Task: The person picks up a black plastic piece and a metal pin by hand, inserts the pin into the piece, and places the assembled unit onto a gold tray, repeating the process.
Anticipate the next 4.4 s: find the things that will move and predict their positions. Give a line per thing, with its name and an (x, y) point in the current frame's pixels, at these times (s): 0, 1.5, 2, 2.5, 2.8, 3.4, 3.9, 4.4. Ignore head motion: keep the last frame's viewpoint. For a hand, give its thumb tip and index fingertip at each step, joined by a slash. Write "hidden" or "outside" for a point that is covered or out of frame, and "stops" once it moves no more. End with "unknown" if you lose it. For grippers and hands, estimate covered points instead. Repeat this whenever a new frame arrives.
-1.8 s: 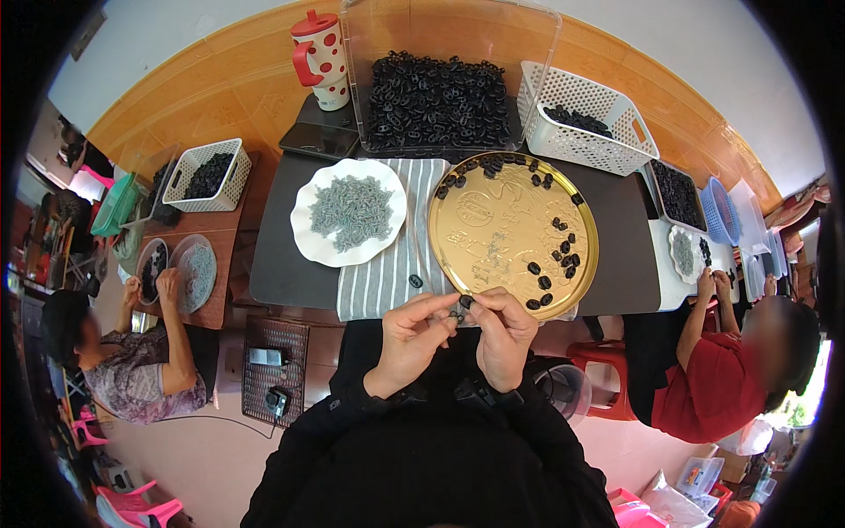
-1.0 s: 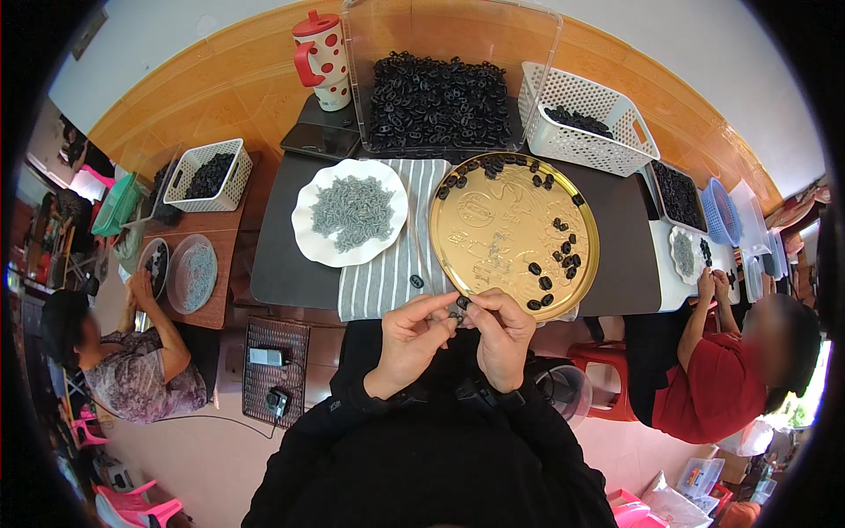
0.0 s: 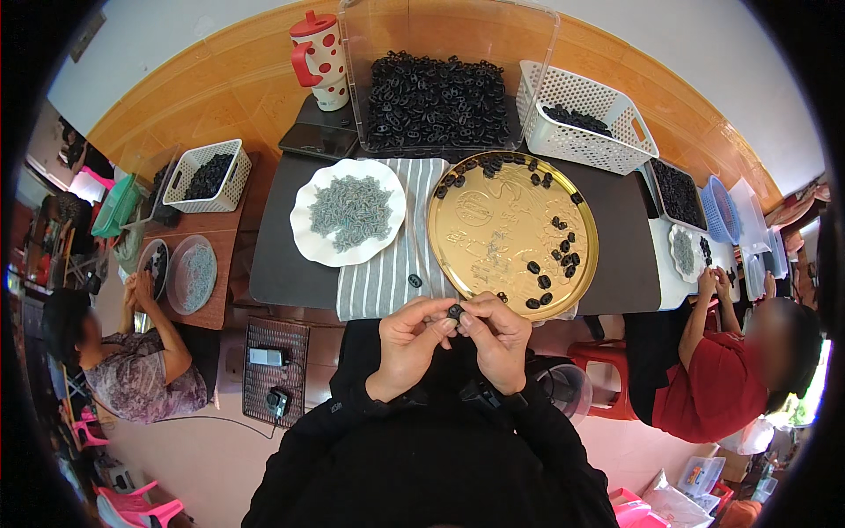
black oval plastic shell: (454, 312) (457, 322) (468, 326) hidden hidden hidden hidden hidden
left hand: (450, 322)/(455, 302) (452, 329)/(456, 314) (445, 324)/(446, 292) (427, 315)/(430, 293) (426, 313)/(431, 292) (422, 304)/(425, 285) (415, 290)/(418, 274) (412, 286)/(416, 273)
right hand: (464, 316)/(461, 307) (465, 327)/(463, 320) (478, 327)/(472, 322) (570, 172)/(565, 170) (604, 170)/(601, 171) (615, 195)/(611, 183) (639, 154)/(633, 144) (476, 273)/(476, 266)

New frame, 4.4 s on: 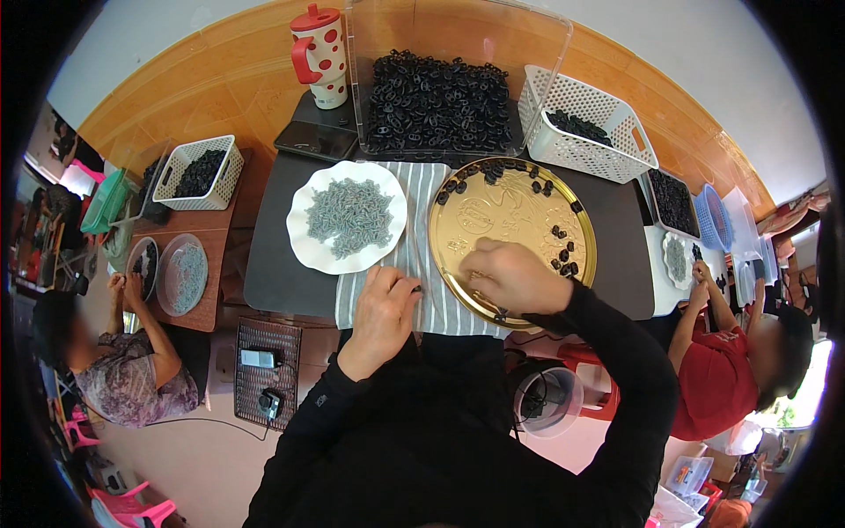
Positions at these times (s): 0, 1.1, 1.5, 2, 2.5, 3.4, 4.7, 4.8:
small black plastic insert: (503, 308) (503, 308) (495, 306) (472, 327) (434, 306) (459, 316) stops
left hand: (412, 295)/(417, 282) (436, 306)/(438, 293) (458, 317)/(463, 305) (469, 323)/(479, 315) (434, 310)/(440, 294) (455, 322)/(460, 303) stops
right hand: (478, 282)/(478, 275) (515, 271)/(516, 270) (505, 308)/(504, 301) (491, 332)/(490, 327) (475, 253)/(472, 241) (472, 314)/(469, 311) stops

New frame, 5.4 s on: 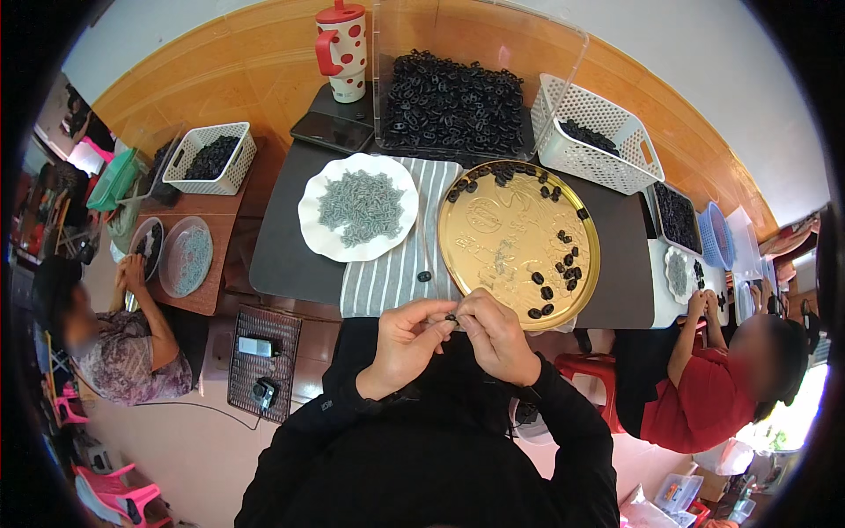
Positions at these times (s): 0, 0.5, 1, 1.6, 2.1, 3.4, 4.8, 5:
black oval plastic shell: (424, 276) (421, 276) (415, 282) (422, 285) (432, 298) (432, 314) hidden hidden
small black plastic insert: (450, 318) (398, 302) (389, 301) (394, 304) (418, 305) hidden hidden hidden
left hand: (448, 325)/(454, 305) (395, 308)/(398, 289) (386, 306)/(389, 289) (391, 307)/(395, 288) (415, 311)/(420, 288) (428, 322)/(433, 303) (438, 328)/(444, 312) (433, 328)/(438, 314)
right hand: (464, 318)/(463, 316) (435, 285)/(435, 275) (428, 281)/(418, 270) (428, 287)/(428, 280) (441, 295)/(432, 289) (443, 309)/(435, 305) (621, 154)/(610, 147) (598, 166)/(592, 161)

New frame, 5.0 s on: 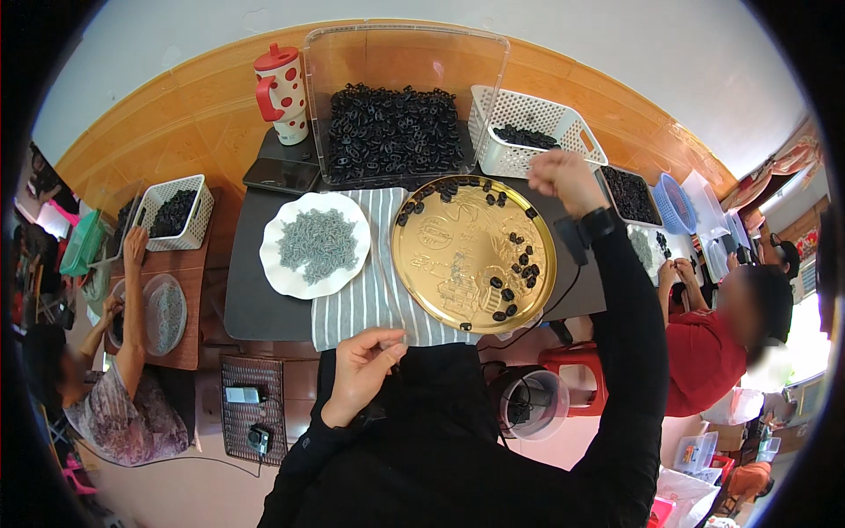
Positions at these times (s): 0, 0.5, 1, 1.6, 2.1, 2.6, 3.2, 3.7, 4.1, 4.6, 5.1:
small black plastic insert: hidden hidden (484, 227) (490, 260) (493, 299) (464, 306) (457, 308) (455, 305) (452, 318) (462, 301) (437, 300)
black oval plastic piece: (490, 198) (490, 206) (471, 216) stops
left hand: (404, 347)/(407, 334) (406, 346)/(409, 334) (411, 339)/(416, 329) (431, 282)/(437, 275) (431, 287)/(438, 280) (442, 311)/(441, 312) (444, 312)/(443, 313) (446, 311)/(449, 310) (451, 329)/(448, 324) (458, 316)/(462, 305) (429, 300)/(431, 296)
right hand: (539, 164)/(533, 160) (501, 208)/(495, 203) (494, 234)/(491, 230) (494, 265)/(489, 261) (496, 304)/(489, 300) (472, 310)/(472, 299) (465, 312)/(464, 303) (465, 307)/(465, 299) (463, 317)/(461, 311) (465, 308)/(465, 295) (510, 289)/(510, 280)

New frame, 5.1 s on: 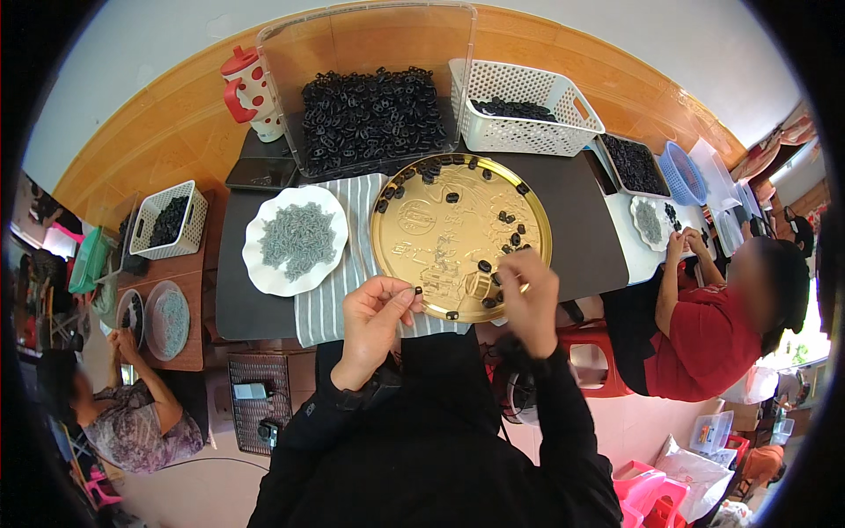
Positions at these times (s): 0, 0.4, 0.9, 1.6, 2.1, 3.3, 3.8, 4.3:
small black plastic insert: (417, 290) (421, 300) (428, 315) (431, 316) hidden hidden hidden hidden
black oval plastic shell: (485, 267) (484, 269) (464, 283) (430, 302) (429, 307) (430, 311) (429, 315) (433, 319)
left hand: (408, 291)/(411, 287) (411, 301)/(413, 279) (426, 317)/(431, 284) (426, 320)/(432, 289) (424, 316)/(430, 295) (424, 321)/(428, 299) (423, 323)/(428, 303) (424, 324)/(429, 312)
right hand: (497, 274)/(496, 265) (489, 273)/(491, 266) (473, 285)/(463, 277) (442, 301)/(434, 294) (441, 308)/(433, 300) (437, 321)/(435, 297) (436, 324)/(435, 301) (435, 326)/(440, 307)

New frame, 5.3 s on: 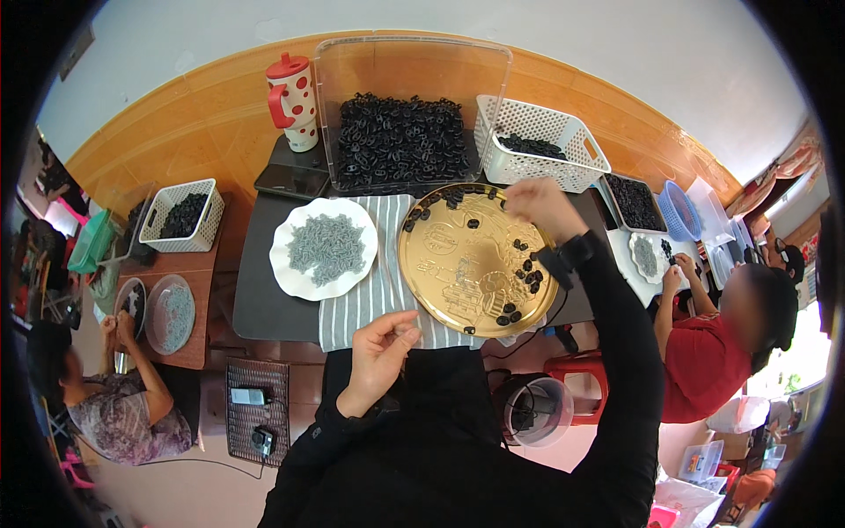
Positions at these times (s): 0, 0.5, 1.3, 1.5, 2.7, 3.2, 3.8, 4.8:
small black plastic insert: hidden hidden (485, 279) (465, 313) (429, 319) (436, 325) (446, 331) (443, 334)
left hand: (417, 333)/(418, 312) (415, 337)/(419, 321) (435, 339)/(440, 323) (450, 330)/(454, 315) (429, 326)/(434, 312) (432, 329)/(437, 316) (439, 335)/(447, 320) (439, 338)/(442, 323)
right hand: (514, 201)/(507, 196) (517, 228)/(512, 221) (494, 284)/(497, 278) (478, 328)/(479, 319) (495, 285)/(496, 281) (488, 293)/(487, 285) (482, 312)/(477, 307) (451, 330)/(447, 326)

